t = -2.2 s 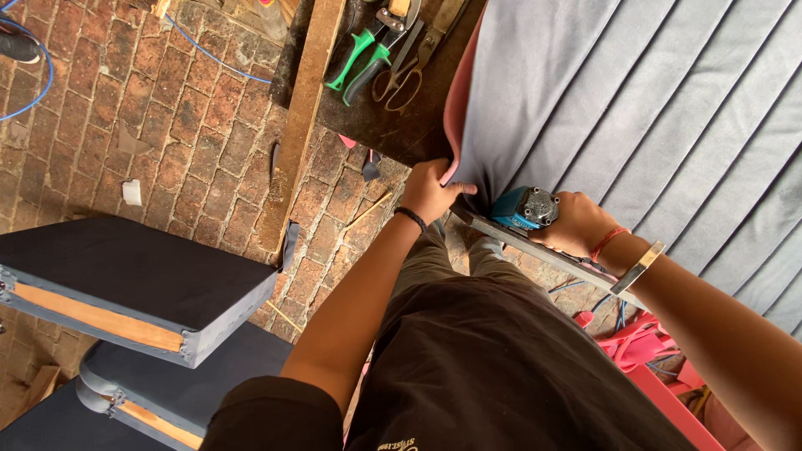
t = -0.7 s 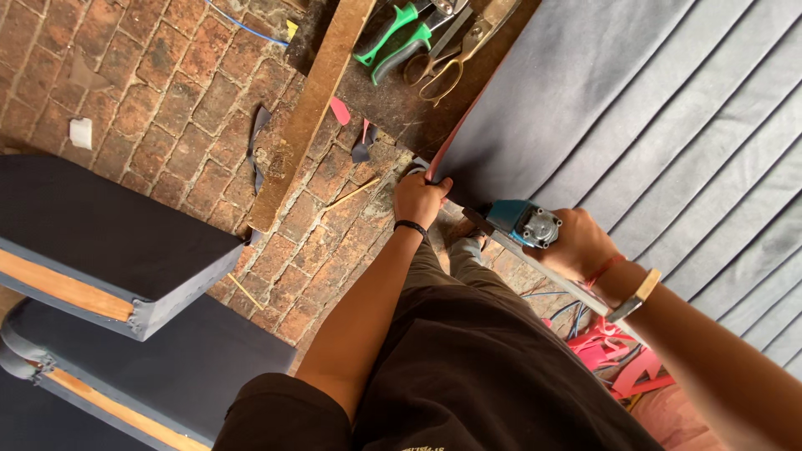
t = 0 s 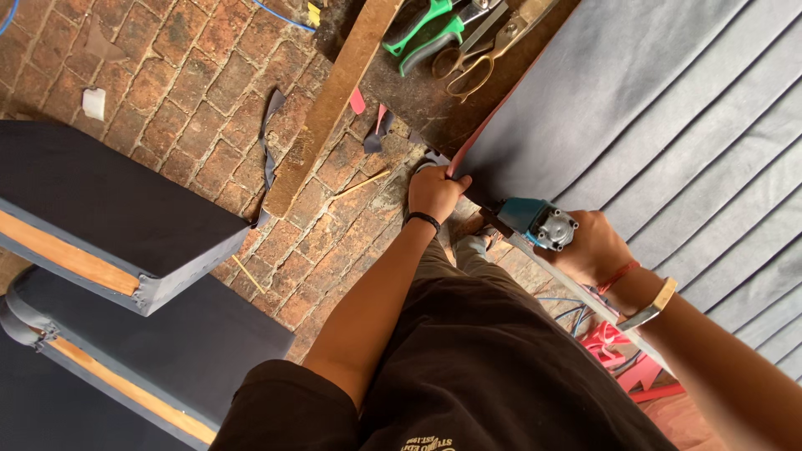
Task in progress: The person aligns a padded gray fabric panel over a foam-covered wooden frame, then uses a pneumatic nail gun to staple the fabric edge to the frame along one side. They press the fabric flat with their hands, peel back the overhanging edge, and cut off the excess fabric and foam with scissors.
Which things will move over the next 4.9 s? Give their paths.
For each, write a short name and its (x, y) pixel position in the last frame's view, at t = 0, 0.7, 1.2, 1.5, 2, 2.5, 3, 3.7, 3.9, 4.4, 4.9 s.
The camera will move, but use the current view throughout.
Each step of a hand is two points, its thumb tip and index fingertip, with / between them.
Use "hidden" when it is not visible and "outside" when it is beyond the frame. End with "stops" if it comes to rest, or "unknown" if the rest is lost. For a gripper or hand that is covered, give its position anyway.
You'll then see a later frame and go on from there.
blue pneumatic staple gun: (535, 224) (516, 210) (563, 240) (641, 320) outside outside outside outside outside outside outside
gray padded fabric panel: (658, 144) (643, 136) (636, 159) (676, 226) (746, 288) (759, 304) outside outside outside outside outside
left hand: (470, 176)/(461, 186) (467, 172)/(447, 192) (444, 163)/(429, 155) (525, 221)/(561, 187) (610, 325)/(657, 312) (690, 396)/(730, 391) (739, 420)/(773, 409) (763, 435)/(797, 420) outside outside outside
right hand: (535, 251)/(547, 236) (516, 237)/(531, 227) (555, 266)/(571, 253) (631, 338)/(651, 317) outside outside outside outside outside outside outside

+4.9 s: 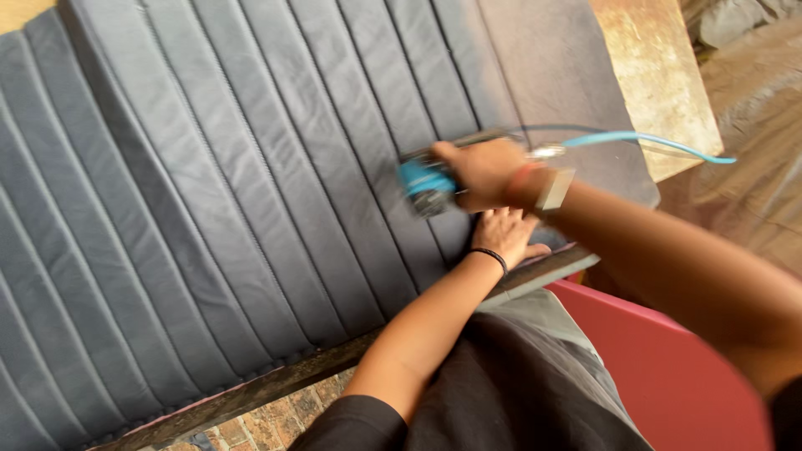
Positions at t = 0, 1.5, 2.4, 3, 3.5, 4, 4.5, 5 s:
blue pneumatic staple gun: (445, 173) (564, 226) (499, 251) (463, 258) (438, 266) (402, 281) (364, 295) (335, 301)
gray padded fabric panel: (288, 182) (335, 224) (310, 239) (295, 247) (284, 253) (268, 243) (260, 243) (253, 239)
left hand: (550, 243)/(544, 198) (509, 254)/(508, 182) (442, 278)/(425, 202) (407, 291)/(392, 215) (378, 303)/(367, 227) (364, 304)/(351, 227) (317, 299)/(314, 231) (297, 277)/(323, 228)
right hand: (468, 198)/(445, 159) (590, 234)/(582, 222) (526, 249)/(521, 243) (490, 263)/(480, 247) (468, 268)/(463, 260) (430, 275)/(422, 268) (389, 302)/(383, 287) (358, 310)/(369, 294)

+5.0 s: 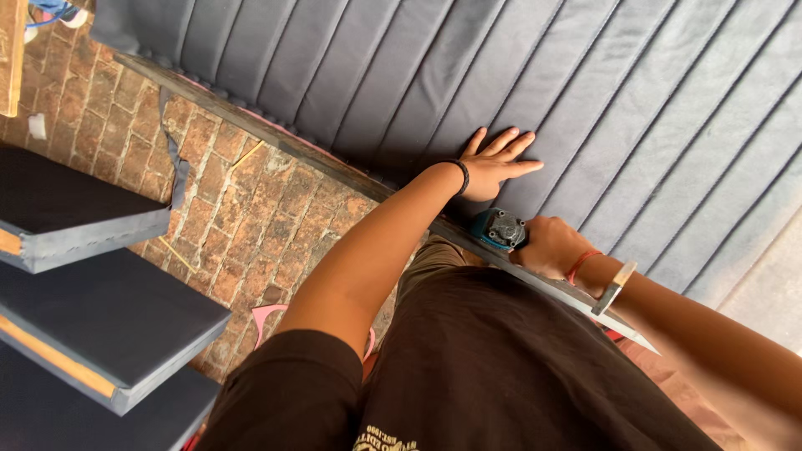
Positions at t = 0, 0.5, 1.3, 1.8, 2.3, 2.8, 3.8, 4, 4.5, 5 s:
blue pneumatic staple gun: (499, 231) (471, 214) (738, 223) (715, 249) (715, 249) (715, 249) (757, 297) (778, 416) (699, 411) (716, 404)
gray padded fabric panel: (482, 113) (480, 118) (524, 144) (583, 147) (634, 162) (621, 154) (582, 95) (598, 120) (612, 148) (603, 161)
left hand: (475, 177)/(537, 166) (482, 181)/(535, 159) (555, 284)/(597, 258) (622, 324)/(669, 311) (660, 345)/(701, 333) (664, 357)/(707, 347) (677, 366)/(706, 346) (677, 374)/(719, 354) (680, 377)/(729, 356) (668, 348)/(734, 359)
right hand: (512, 257)/(522, 253) (483, 241)/(496, 232) (707, 245)/(724, 201) (707, 380)/(688, 386) (709, 354)/(695, 357) (679, 368)/(665, 378) (730, 321)/(750, 285) (746, 428)/(762, 401) (685, 424)/(687, 406) (692, 414)/(697, 408)

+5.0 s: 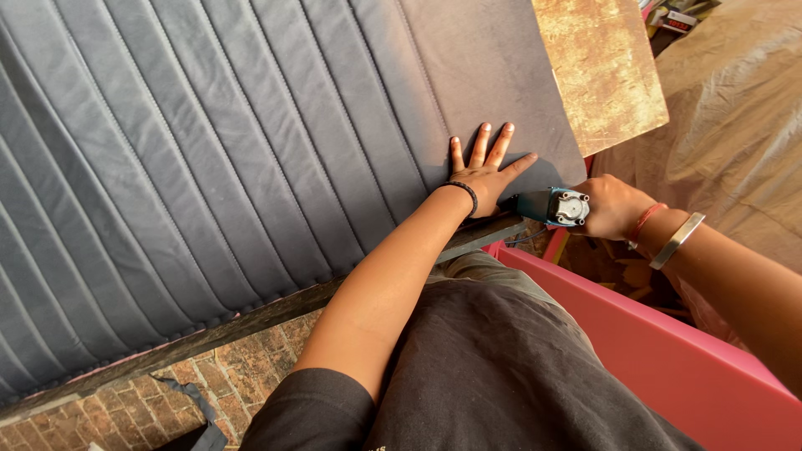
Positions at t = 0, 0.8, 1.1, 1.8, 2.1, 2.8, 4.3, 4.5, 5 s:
blue pneumatic staple gun: (554, 207) (522, 195) (494, 196) (573, 118) (554, 30) (455, 39) stops
gray padded fabric panel: (251, 157) (259, 177) (261, 180) (228, 162) (221, 167) (194, 102) (123, 136) (115, 125) (117, 116)
left hand: (482, 202)/(536, 157) (455, 181)/(511, 145) (462, 181)/(510, 136) (443, 211)/(451, 152) (427, 202)/(432, 153) (314, 234)/(315, 235) (108, 119)/(69, 77) (53, 70)/(3, 34) (26, 43)/outside
right hand: (565, 226)/(572, 213) (554, 213)/(547, 195) (540, 203)/(544, 187) (572, 146)/(573, 112) (537, 67)/outside (335, 231)/(319, 234) (158, 154)/(142, 105) (140, 146)/(128, 88) (115, 131)/(109, 64)

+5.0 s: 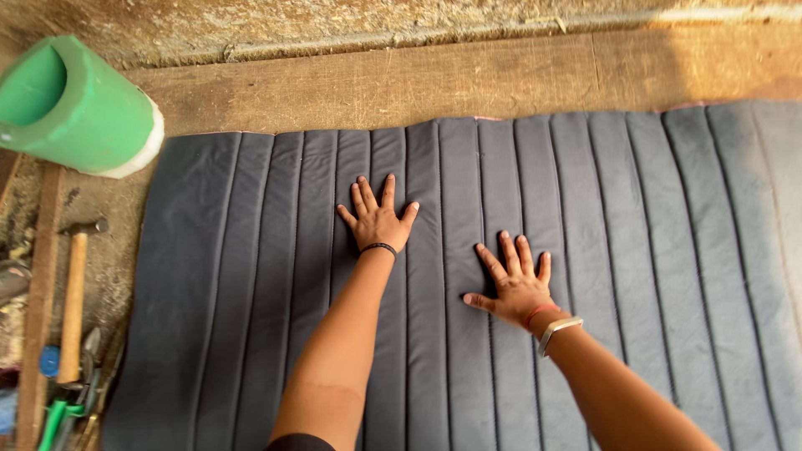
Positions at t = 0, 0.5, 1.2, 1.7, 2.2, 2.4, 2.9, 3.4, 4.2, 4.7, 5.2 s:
gray padded fabric panel: (457, 282) (482, 284) (575, 337) (565, 339) (566, 347) (583, 350) (615, 365) (545, 331) (580, 323) (590, 319) (629, 326)
left hand: (414, 205)/(387, 175) (487, 333)/(464, 290) outside/(741, 432) outside/(709, 428) outside/(701, 421) outside/(735, 429) outside (782, 449)/(761, 446) (779, 321)/(762, 320) (801, 331)/(778, 332) outside/(798, 326)
right hand: (463, 299)/(479, 245) (507, 318)/(509, 283) outside outside outside outside outside outside outside outside outside

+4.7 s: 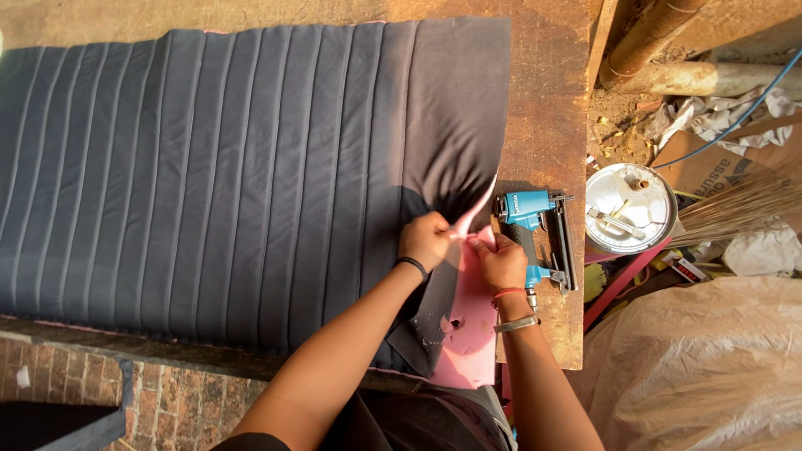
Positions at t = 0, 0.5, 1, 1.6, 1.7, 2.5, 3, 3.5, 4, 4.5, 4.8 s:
gray padded fabric panel: (232, 194) (230, 194) (235, 191) (225, 189) (220, 189) (202, 193) (193, 189) (192, 186) (197, 177) (218, 176) (235, 176)
pink foam sheet: (471, 313) (467, 314) (469, 311) (466, 271) (467, 267) (469, 223) (470, 211) (474, 167) (471, 142) (477, 169) (474, 190)
left hand: (457, 229)/(444, 231) (459, 226)/(452, 224) (459, 218)/(457, 218) (418, 218)/(420, 224) (417, 224)/(419, 228) (420, 157)/(411, 158) (421, 163)/(411, 164) (387, 104)/(382, 115) (391, 104)/(388, 116) (447, 179)/(430, 178) (477, 248)/(451, 226)
right hand: (474, 239)/(483, 241) (456, 218)/(489, 205) (469, 213)/(468, 215) (476, 216)/(474, 218) (477, 216)/(474, 216) (471, 171)/(473, 167) (441, 115)/(459, 98) (500, 110)/(501, 109) outside/(484, 21) (465, 127)/(482, 103) (459, 206)/(452, 193)

